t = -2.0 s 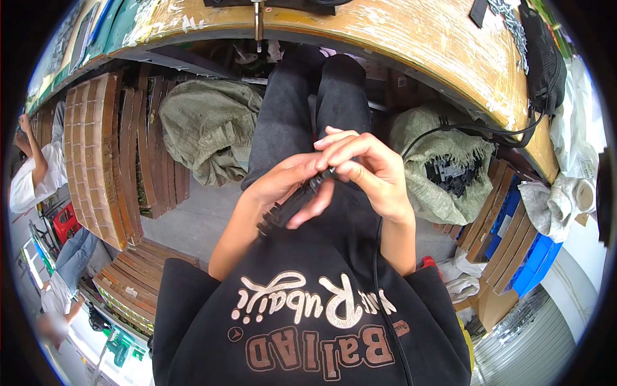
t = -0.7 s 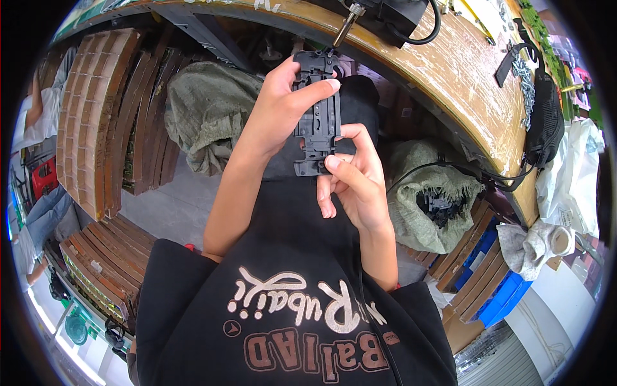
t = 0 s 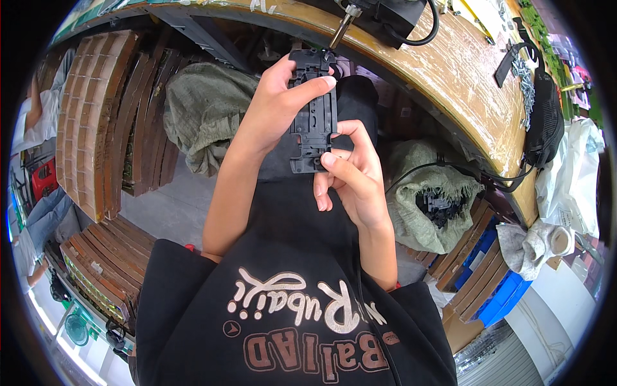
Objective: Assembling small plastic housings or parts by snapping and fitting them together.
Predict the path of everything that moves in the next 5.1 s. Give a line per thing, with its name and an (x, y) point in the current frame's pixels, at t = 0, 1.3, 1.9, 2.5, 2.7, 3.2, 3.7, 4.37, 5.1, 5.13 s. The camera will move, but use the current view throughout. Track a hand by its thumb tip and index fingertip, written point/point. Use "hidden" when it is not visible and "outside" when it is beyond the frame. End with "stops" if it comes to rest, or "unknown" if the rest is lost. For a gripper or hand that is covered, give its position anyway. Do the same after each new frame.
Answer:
black plastic chassis: (312, 112) (318, 114) (451, 217) hidden hidden hidden hidden hidden hidden hidden
right hand: (326, 155)/(333, 137) (330, 154)/(332, 142) (441, 220)/(444, 219) (484, 213)/(494, 211) (519, 180)/(525, 173) (526, 131)/(528, 124) (532, 133)/(535, 126) (525, 119)/(527, 113) (519, 113)/(521, 115) (519, 112)/(520, 114)

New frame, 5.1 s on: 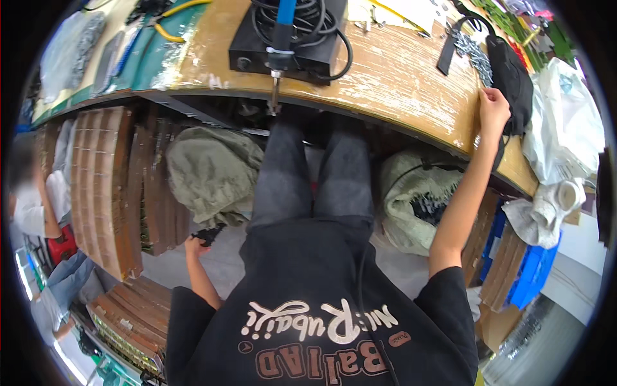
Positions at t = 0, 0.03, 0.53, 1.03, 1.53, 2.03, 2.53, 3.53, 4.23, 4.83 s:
black plastic chassis: (205, 235) (206, 237) (127, 91) (144, 64) (277, 198) (338, 208) (341, 203) (326, 202) (325, 204) (325, 207)
black plastic chassis: (209, 234) (210, 235) (149, 78) (199, 56) stops
small metal pin: hidden hidden hidden hidden hidden hidden (423, 170) (376, 194) stops
left hand: (200, 241)/(198, 236) (201, 243)/(199, 238) (134, 111)/(125, 110) (142, 81)/(145, 84) (248, 194)/(238, 175) (331, 204)/(322, 193) (334, 196)/(327, 188) (306, 208)/(291, 185) (309, 211)/(288, 198) (312, 216)/(290, 201)
right hand: (482, 91)/(485, 92) (482, 91)/(485, 92) (482, 103)/(482, 100) (481, 116)/(477, 109) (477, 131)/(477, 125) (477, 130)/(481, 131) (430, 170)/(431, 167) (380, 198)/(388, 190) (378, 199)/(387, 193) (377, 199)/(380, 188)

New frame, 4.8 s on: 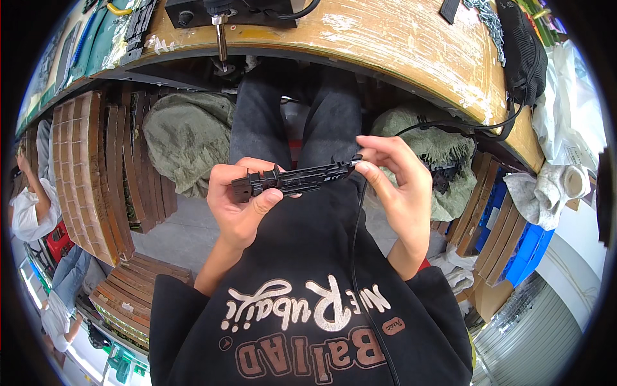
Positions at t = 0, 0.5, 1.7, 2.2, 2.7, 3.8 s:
black plastic chassis: (294, 179) (279, 207) (246, 129) (248, 127) (246, 122) (298, 124)
small metal pin: (356, 162) (325, 169) hidden hidden hidden hidden
left hand: (278, 191)/(251, 175) (297, 168)/(324, 174) (242, 96)/(237, 86) (246, 96)/(237, 84) (243, 92)/(239, 75) (272, 117)/(271, 107)
right hand: (361, 166)/(366, 153) (331, 169)/(328, 158) (278, 165)/(274, 147) (280, 166)/(276, 147) (277, 160)/(273, 141) (321, 161)/(321, 145)

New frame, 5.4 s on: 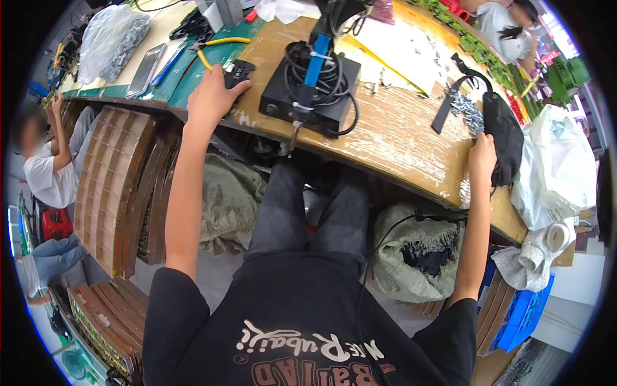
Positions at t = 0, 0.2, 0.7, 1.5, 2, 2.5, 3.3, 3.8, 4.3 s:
black plastic chassis: (234, 79) (231, 74) (243, 196) (319, 233) (368, 254) (364, 257) (358, 258) (346, 241) (345, 247)
small metal pin: hidden hidden (456, 137) (447, 157) (379, 211) (370, 218) (366, 226) (372, 234) (366, 233)
left hand: (244, 80)/(219, 71) (238, 84)/(218, 71) (258, 196)/(245, 177) (336, 238)/(327, 221) (371, 272)/(373, 214) (364, 271)/(368, 216) (357, 273)/(364, 217) (352, 253)/(356, 228) (346, 259)/(353, 233)
right hand: (480, 146)/(479, 141) (477, 147)/(475, 142) (459, 142)/(463, 138) (451, 162)/(451, 153) (382, 221)/(383, 207) (372, 226)/(372, 213) (369, 230)/(371, 221) (376, 237)/(380, 230) (370, 237)/(373, 231)

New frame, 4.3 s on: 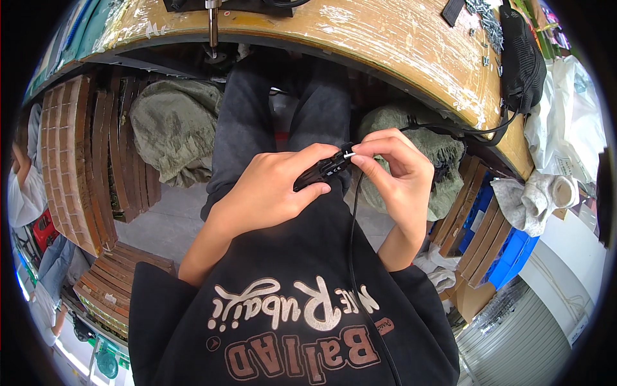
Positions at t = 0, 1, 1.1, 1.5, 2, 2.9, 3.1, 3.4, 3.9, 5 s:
black plastic chassis: (322, 169) (323, 170) (323, 171) (321, 172) (323, 174) (196, 191) (192, 175) (168, 140) (155, 133) (175, 123)
small metal pin: (350, 154) (350, 148) (351, 148) (349, 149) (349, 153) (273, 143) hidden hidden hidden hidden
left hand: (323, 190)/(330, 153) (321, 187)/(328, 148) (321, 188)/(329, 149) (319, 188)/(327, 149) (320, 190)/(328, 154) (253, 146)/(277, 144) (258, 120)/(266, 111) (229, 80)/(232, 72) (221, 73)/(225, 62) (220, 67)/(224, 57)
right hand: (356, 160)/(360, 151) (353, 152)/(361, 146) (354, 152)/(362, 146) (354, 154)/(361, 147) (354, 157)/(361, 150) (278, 144)/(267, 134) (277, 115)/(270, 105) (255, 140)/(254, 120) (246, 147)/(250, 114) (240, 138)/(244, 111)

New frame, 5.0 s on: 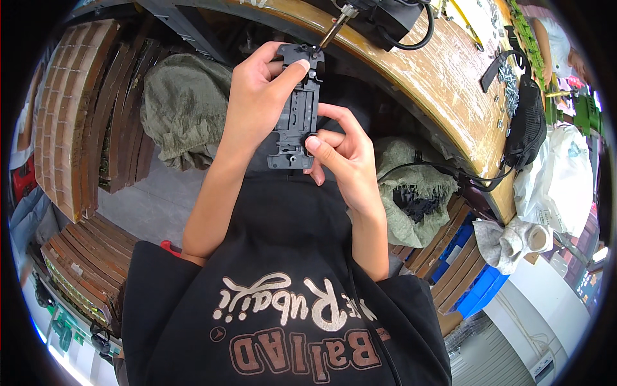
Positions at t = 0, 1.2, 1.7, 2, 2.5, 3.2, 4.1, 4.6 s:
black plastic chassis: (297, 107) (431, 208) (440, 210) stops
green woven sack of parts: (415, 193) (415, 193) (405, 197) (406, 199) (397, 197) (400, 200) (395, 198) (401, 199)
left hand: (306, 65)/(307, 56) (342, 168)/(342, 167) (372, 203)/(380, 186) (353, 223)/(358, 217) (360, 251)/(365, 240) (374, 257)/(368, 242) (372, 262)/(370, 246) (375, 262)/(375, 248)
right hand: (308, 140)/(311, 114) (432, 203)/(436, 205) (458, 229)/(456, 226) (459, 240)/(460, 234) (371, 242)/(372, 244) (377, 253)/(375, 257) (376, 240)/(367, 245) (383, 242)/(373, 248)

